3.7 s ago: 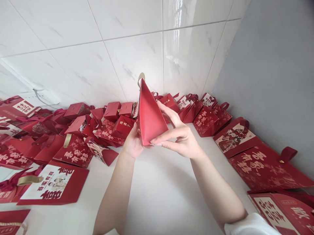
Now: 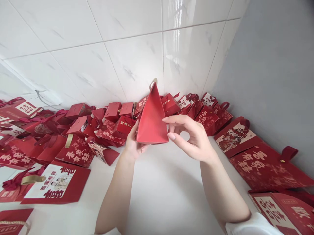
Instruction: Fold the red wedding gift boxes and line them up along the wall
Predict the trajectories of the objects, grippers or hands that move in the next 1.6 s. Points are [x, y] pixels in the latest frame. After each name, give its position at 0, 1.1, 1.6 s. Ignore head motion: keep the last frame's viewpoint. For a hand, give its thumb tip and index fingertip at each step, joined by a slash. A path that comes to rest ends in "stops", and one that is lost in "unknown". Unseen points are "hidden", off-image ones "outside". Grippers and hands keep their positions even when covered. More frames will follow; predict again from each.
red gift box with white picture label and gold handle: [152, 119] [157, 131] [163, 154]
left hand: [140, 122]/[149, 130] [149, 146]/[148, 128] [148, 145]/[153, 137]
right hand: [168, 136]/[164, 123] [167, 127]/[163, 126] [174, 145]/[179, 146]

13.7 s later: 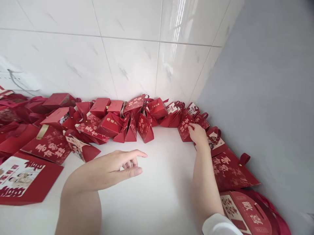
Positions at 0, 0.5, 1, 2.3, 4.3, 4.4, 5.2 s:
red floral gift box with gold characters and red loop: [187, 128] [159, 158] [147, 158] [147, 156] [143, 173] [142, 173] [129, 173]
left hand: [141, 168]/[146, 158] [145, 152]/[144, 144] [144, 146]/[144, 151] [143, 151]/[137, 154] outside [63, 134]/[62, 119] [70, 134]/[76, 131]
right hand: [191, 126]/[189, 124] [171, 147]/[163, 151] [159, 146]/[151, 147] [153, 145]/[145, 141] [154, 189]/[138, 162] [153, 184]/[138, 161] [162, 142]/[156, 138]

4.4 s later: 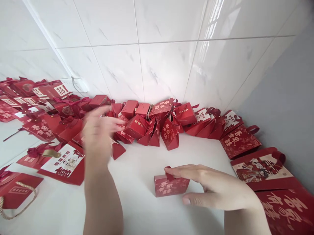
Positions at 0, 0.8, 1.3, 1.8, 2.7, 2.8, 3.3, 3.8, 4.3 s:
red floral gift box with gold characters and red loop: [171, 185] [157, 181] [157, 181] [167, 179] [171, 167] stops
left hand: [106, 132]/[106, 117] [110, 132]/[113, 128] [163, 162]/[151, 160] [164, 171]/[163, 170] [170, 156]/[172, 156] [169, 155]/[168, 159] [167, 156]/[170, 161] [165, 156]/[162, 165] [168, 157]/[162, 161]
right hand: [187, 206]/[168, 171] [201, 156]/[193, 149] [190, 158]/[182, 153] [194, 156]/[186, 153] [180, 158]/[175, 162] [180, 157]/[175, 160] [182, 156]/[174, 157] [178, 155]/[174, 159] [180, 157]/[172, 154]

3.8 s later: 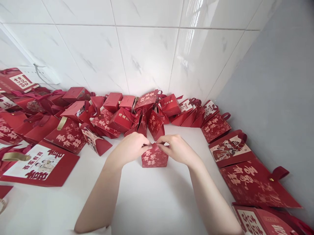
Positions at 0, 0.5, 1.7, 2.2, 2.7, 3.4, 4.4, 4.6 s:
red floral gift box with gold characters and red loop: [155, 156] [155, 156] [158, 156] [158, 159] [159, 158] [158, 164] [153, 163] [152, 163]
left hand: [148, 147]/[145, 156] [151, 148]/[145, 153] [154, 147]/[157, 150] [154, 148]/[151, 156] [161, 136]/[156, 142] [159, 137]/[152, 144] [149, 131]/[134, 142] [150, 132]/[136, 143]
right hand: [160, 145]/[157, 149] [161, 146]/[154, 145] [167, 146]/[161, 149] [169, 149]/[157, 142] [163, 148]/[157, 128] [162, 140]/[166, 145] [156, 144]/[147, 139] [155, 145]/[147, 141]

